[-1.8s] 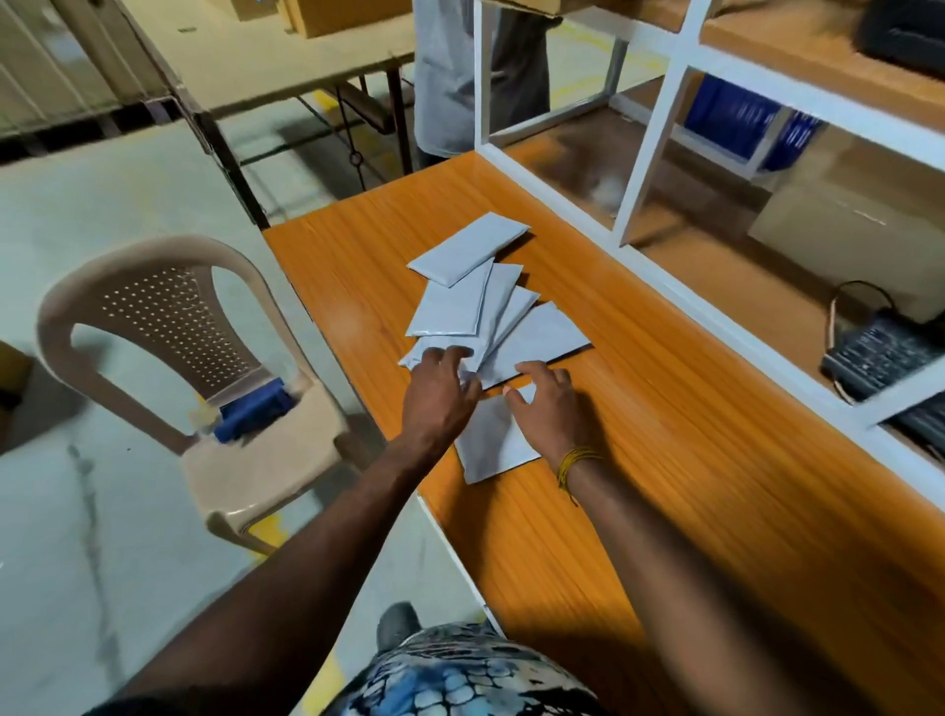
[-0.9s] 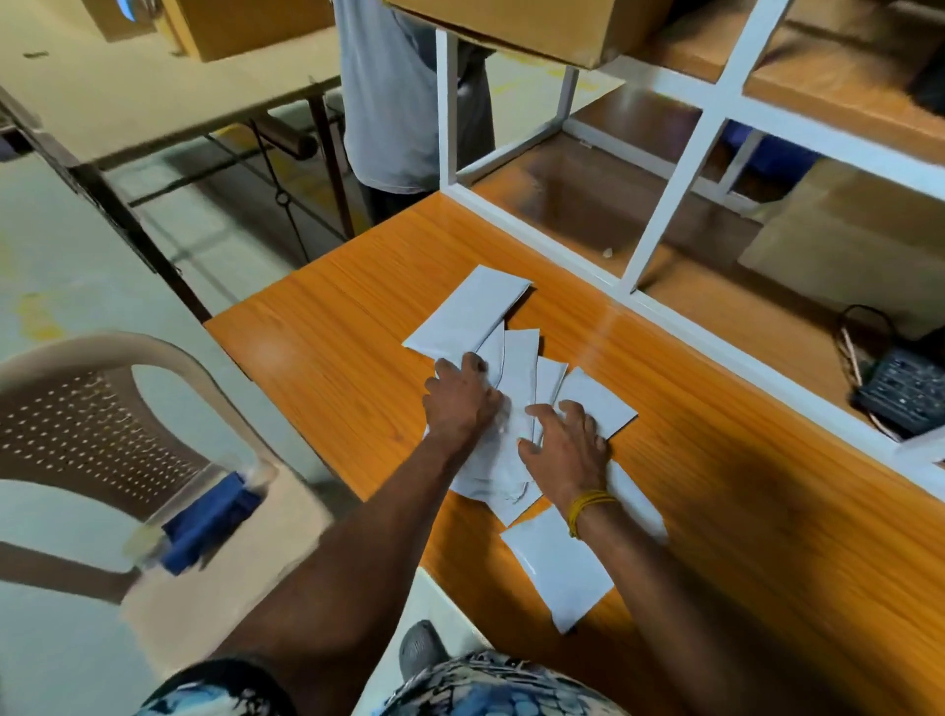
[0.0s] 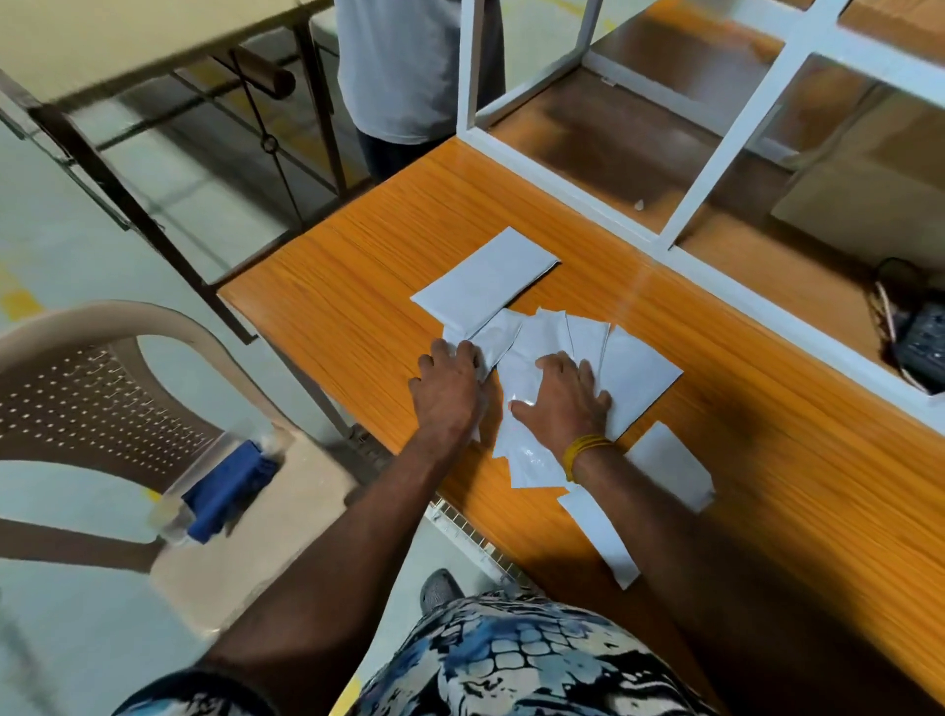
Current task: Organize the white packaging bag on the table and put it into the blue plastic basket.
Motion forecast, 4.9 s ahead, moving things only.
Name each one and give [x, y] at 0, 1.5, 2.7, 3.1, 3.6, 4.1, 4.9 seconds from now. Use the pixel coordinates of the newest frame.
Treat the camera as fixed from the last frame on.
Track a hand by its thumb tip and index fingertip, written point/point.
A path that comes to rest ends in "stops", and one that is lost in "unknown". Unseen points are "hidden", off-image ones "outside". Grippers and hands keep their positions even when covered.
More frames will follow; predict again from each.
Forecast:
white packaging bag: [475, 362] [769, 650] hidden hidden outside outside hidden
white packaging bag: [533, 396] [909, 667] hidden hidden outside hidden hidden
left hand: [473, 382]/[465, 354] [738, 663]/[739, 625] unknown
right hand: [513, 402]/[541, 360] [857, 659]/[894, 605] unknown

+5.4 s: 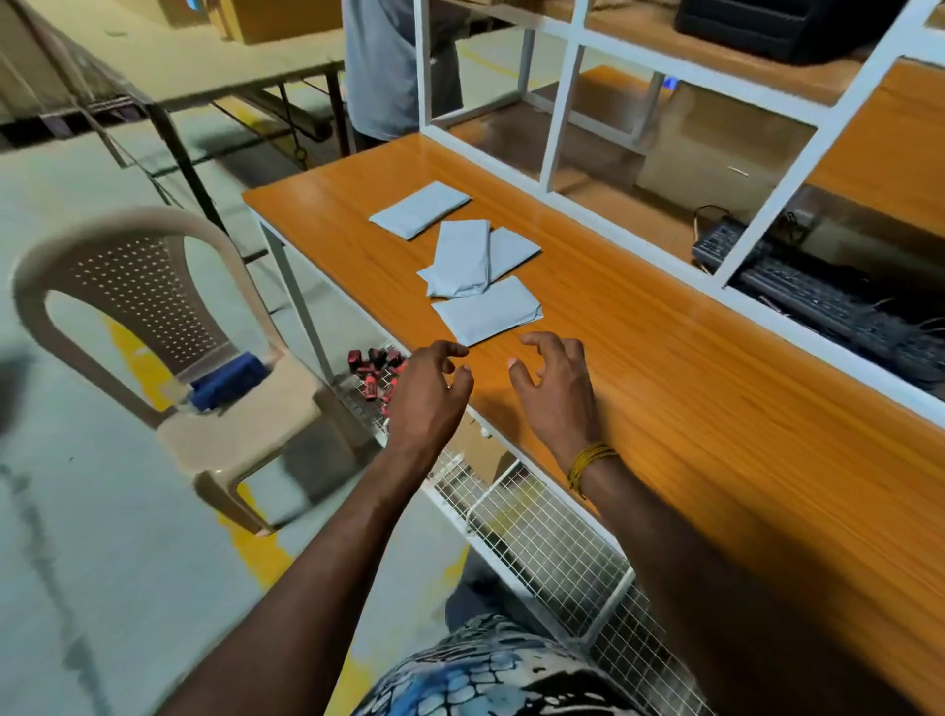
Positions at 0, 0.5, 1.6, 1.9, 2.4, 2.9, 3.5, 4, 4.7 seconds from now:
white packaging bag: [461, 258] [461, 258] [461, 268] [465, 296] [493, 350] [691, 440] outside outside outside
white packaging bag: [487, 310] [487, 310] [546, 303] [547, 323] [588, 374] [804, 506] outside outside outside
left hand: [463, 366]/[465, 348] [469, 284]/[463, 270] [489, 276]/[474, 256] [493, 303]/[480, 281] [526, 370]/[506, 347] [725, 491]/[713, 448] outside outside outside
right hand: [514, 361]/[521, 338] [476, 306]/[497, 292] [521, 306]/[535, 284] [520, 325]/[534, 303] [570, 381]/[586, 361] [780, 516]/[810, 483] outside outside outside

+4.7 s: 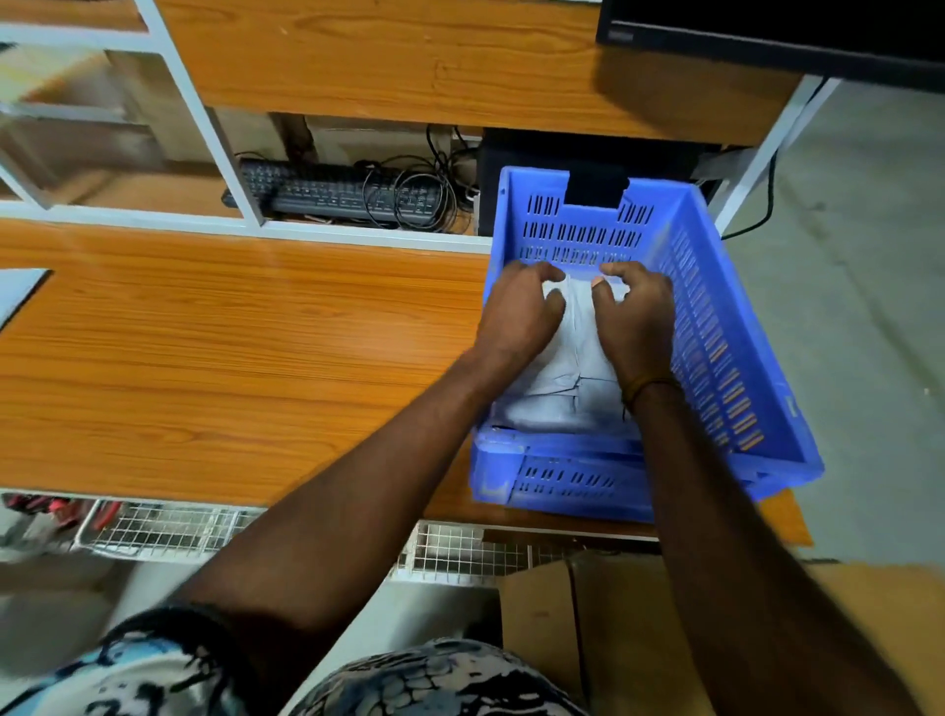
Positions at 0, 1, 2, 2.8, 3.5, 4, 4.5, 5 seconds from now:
white packaging bag: [15, 292] [15, 292] [15, 292] [2, 332] [2, 329] [25, 336] outside [44, 423]
left hand: [549, 295]/[556, 277] outside outside outside outside outside outside outside
right hand: [602, 282]/[605, 269] outside outside outside outside outside outside outside

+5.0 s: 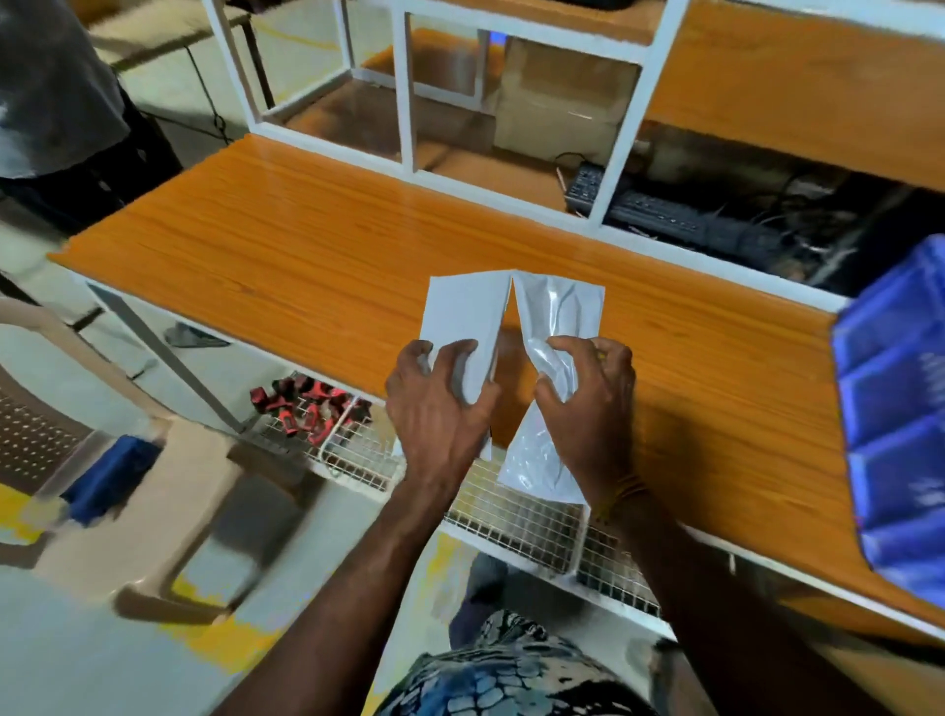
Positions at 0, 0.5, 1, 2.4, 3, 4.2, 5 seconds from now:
white packaging bag: [458, 354] [682, 363] outside [923, 404] outside stops
white packaging bag: [552, 384] [776, 423] outside outside outside stops
blue plastic basket: [896, 421] [896, 421] [896, 421] [896, 421] [896, 421] outside outside
left hand: [493, 376]/[471, 343] [738, 408]/[712, 353] outside outside outside outside outside
right hand: [544, 379]/[553, 346] [800, 420]/[823, 385] outside outside outside outside outside

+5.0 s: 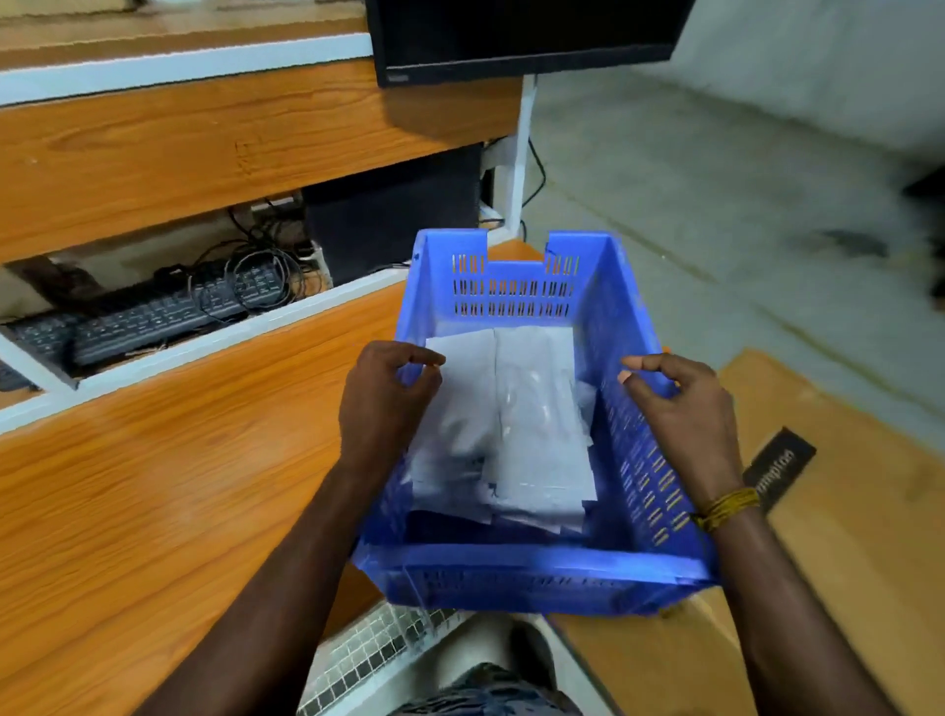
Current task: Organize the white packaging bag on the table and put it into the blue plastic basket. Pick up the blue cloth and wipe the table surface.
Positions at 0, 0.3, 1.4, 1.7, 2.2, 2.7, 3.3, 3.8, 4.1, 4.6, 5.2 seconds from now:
blue plastic basket: [524, 428] [605, 532] outside [923, 548] [929, 562] stops
left hand: [430, 373]/[440, 358] [511, 428]/[527, 418] [907, 419]/[912, 422] [856, 420]/[862, 419] [843, 447]/[840, 427] [537, 492]/[551, 478] outside unknown
right hand: [627, 374]/[623, 364] [785, 532]/[775, 514] outside outside outside [590, 510]/[595, 480] outside outside unknown

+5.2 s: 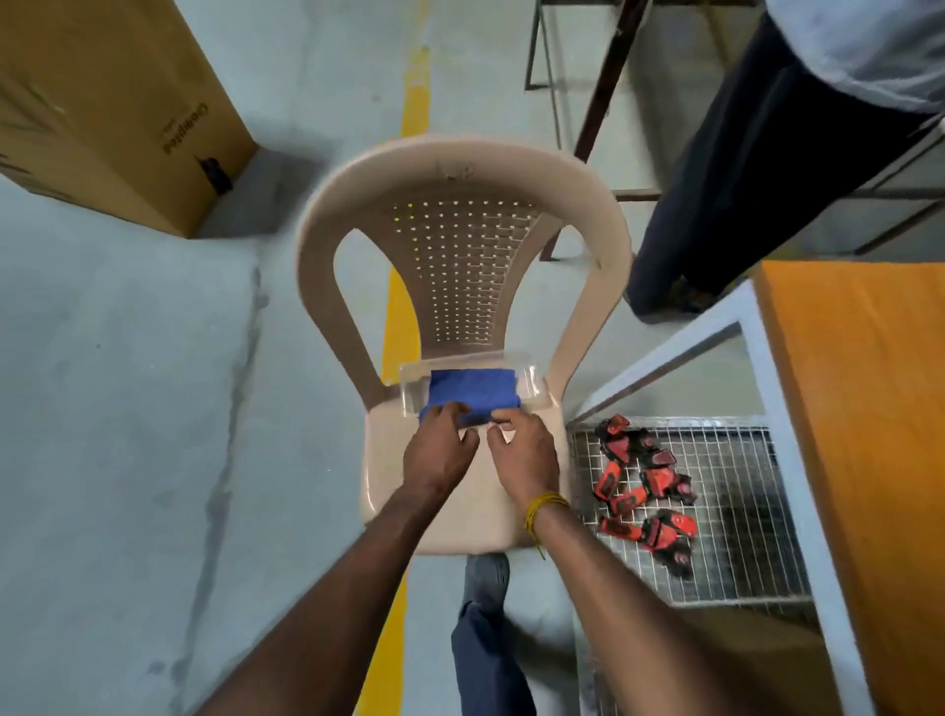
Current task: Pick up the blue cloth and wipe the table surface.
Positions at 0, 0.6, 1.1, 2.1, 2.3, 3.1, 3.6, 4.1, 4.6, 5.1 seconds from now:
blue cloth: [471, 394] [469, 394] [469, 393] outside hidden hidden hidden hidden hidden hidden
left hand: [469, 428]/[465, 407] [471, 411]/[465, 394] [470, 404]/[463, 386] unknown
right hand: [491, 429]/[491, 417] [490, 396]/[504, 389] [494, 396]/[503, 361] unknown

